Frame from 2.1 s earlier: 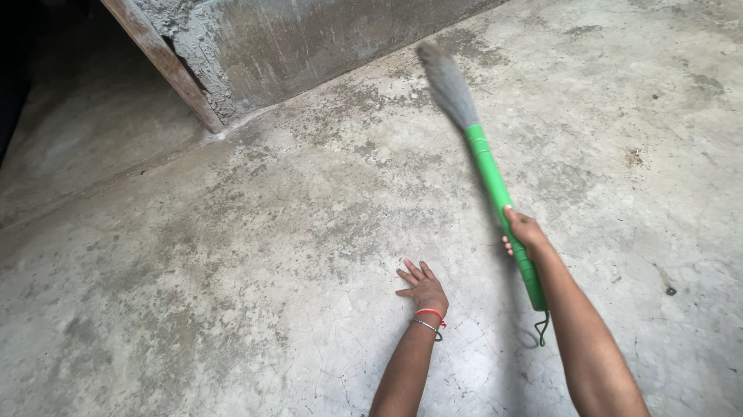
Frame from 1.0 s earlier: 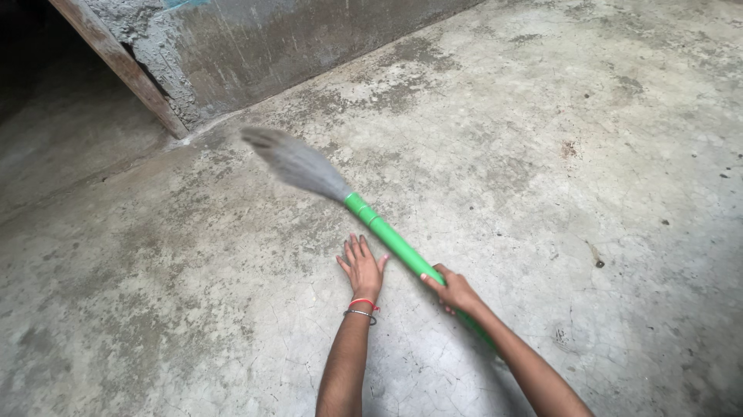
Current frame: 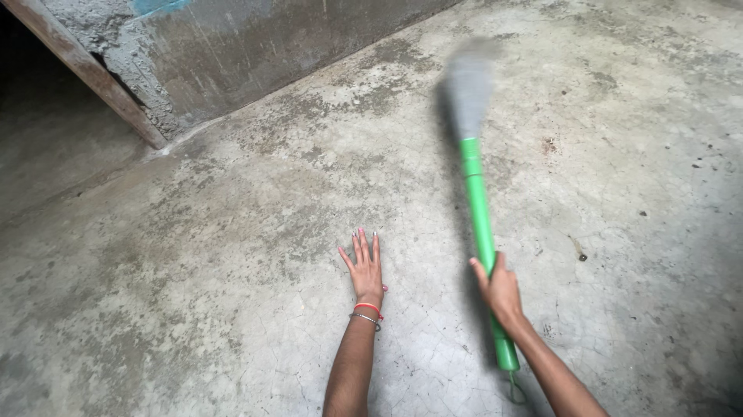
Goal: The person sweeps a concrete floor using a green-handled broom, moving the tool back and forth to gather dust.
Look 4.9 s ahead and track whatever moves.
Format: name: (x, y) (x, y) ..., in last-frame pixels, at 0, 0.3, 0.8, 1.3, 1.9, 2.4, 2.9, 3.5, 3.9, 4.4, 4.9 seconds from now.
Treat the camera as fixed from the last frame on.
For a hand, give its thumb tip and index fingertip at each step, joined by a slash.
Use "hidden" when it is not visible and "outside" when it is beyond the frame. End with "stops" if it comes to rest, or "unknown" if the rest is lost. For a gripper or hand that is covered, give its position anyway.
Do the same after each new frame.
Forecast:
green-handled broom with gray bristles: (475, 185) (363, 226) (361, 172) (417, 143) (506, 140) (331, 210) (310, 172) (370, 166) (358, 187) (464, 165) (450, 184)
left hand: (384, 290)/(374, 234) (380, 283)/(376, 232) (378, 265)/(376, 237) (380, 266)/(375, 257) (374, 270)/(374, 230) (326, 262)/(302, 243) (339, 283)/(335, 251) (344, 285)/(341, 252) (343, 304)/(337, 255) (344, 299)/(340, 256) (359, 285)/(347, 261)
right hand: (475, 261)/(490, 259) (422, 276)/(419, 247) (404, 221)/(406, 195) (440, 196)/(453, 178) (494, 199)/(510, 202) (405, 256)/(402, 227) (355, 209)/(361, 190) (390, 236)/(405, 214) (402, 238)/(409, 221) (475, 215)/(484, 209) (454, 265)/(475, 244)

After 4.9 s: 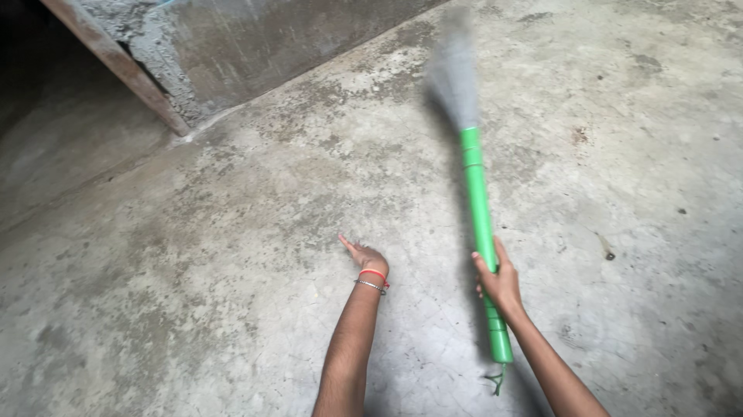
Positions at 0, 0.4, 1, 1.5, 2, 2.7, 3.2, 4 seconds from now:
green-handled broom with gray bristles: (474, 174) (467, 195) (531, 162) (478, 238) (452, 215) (557, 194) (575, 236) (555, 162)
left hand: (378, 274)/(367, 249) (469, 238)/(455, 238) (507, 244)/(509, 225) (419, 245)/(401, 231) (403, 230)/(384, 217) (499, 224)/(470, 210) (519, 252)/(494, 237) (518, 207)/(493, 212)
right hand: (475, 257)/(498, 237) (483, 268)/(489, 255) (541, 280)/(540, 266) (592, 298)/(603, 287) (596, 301)/(606, 288) (599, 301)/(607, 288) (600, 301)/(607, 288) (595, 295)/(602, 283)

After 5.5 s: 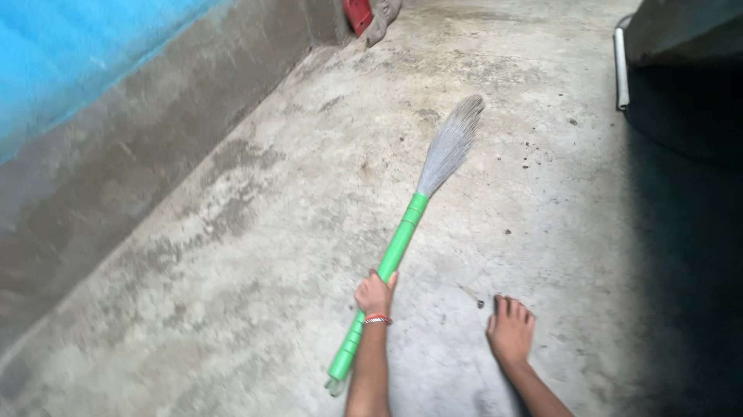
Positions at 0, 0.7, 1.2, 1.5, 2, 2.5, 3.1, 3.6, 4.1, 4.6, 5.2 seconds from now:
green-handled broom with gray bristles: (406, 227) (503, 192) (521, 213) (488, 215) (557, 171) (557, 194) (470, 202) (540, 207) (456, 224) (497, 202) (513, 227)
left hand: (397, 272)/(373, 275) (492, 244)/(479, 261) (431, 320)/(418, 261) (423, 314)/(404, 269) (424, 316)/(401, 265) (415, 308)/(400, 264) (420, 313)/(400, 266) (422, 312)/(400, 264) (418, 308)/(398, 264) stops
right hand: (494, 314)/(498, 295) (509, 258)/(498, 260) (503, 261)/(504, 271) (482, 265)/(485, 271) (533, 227)/(538, 235) (536, 246)/(540, 252) (478, 261)/(486, 260) (499, 269)/(505, 270) (447, 292)/(450, 292) (478, 276)/(483, 271) (476, 290)/(482, 291)

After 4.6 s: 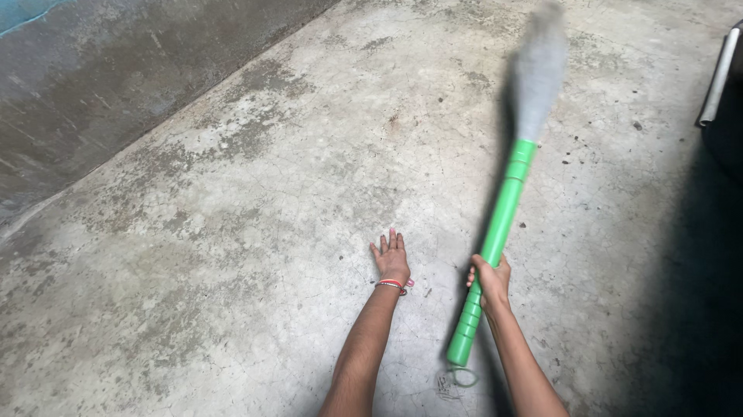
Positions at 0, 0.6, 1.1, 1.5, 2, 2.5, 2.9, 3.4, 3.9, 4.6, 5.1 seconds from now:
green-handled broom with gray bristles: (512, 186) (522, 217) (457, 212) (487, 175) (621, 160) (588, 147) (505, 141) (433, 169) (333, 245) (329, 150) (366, 162)
left hand: (400, 272)/(397, 232) (404, 275)/(398, 233) (403, 272)/(397, 232) (406, 282)/(396, 232) (402, 274)/(395, 234) (407, 263)/(400, 232) (423, 269)/(401, 233) (390, 228)/(366, 220) (287, 279)/(263, 264) (318, 195)/(296, 211) (369, 231)/(391, 239)
right hand: (472, 259)/(480, 255) (468, 272)/(474, 274) (425, 281)/(430, 280) (463, 253)/(467, 248) (552, 223)/(552, 227) (541, 232)/(544, 235) (490, 240)/(496, 232) (402, 300)/(403, 286) (450, 293)/(454, 283) (450, 290)/(454, 280) (375, 214)/(384, 197)

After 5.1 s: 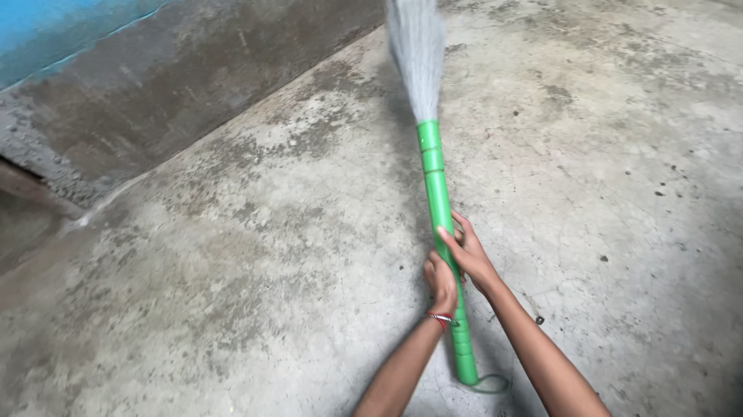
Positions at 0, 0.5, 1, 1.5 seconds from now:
green-handled broom with gray bristles: (435, 180) (379, 245) (445, 218) (502, 188)
left hand: (430, 249)/(452, 259) (371, 276)/(350, 265) (364, 255)/(357, 224) (363, 250)/(361, 219)
right hand: (441, 233)/(451, 216) (396, 274)/(401, 246) (456, 246)/(462, 224) (501, 214)/(516, 196)

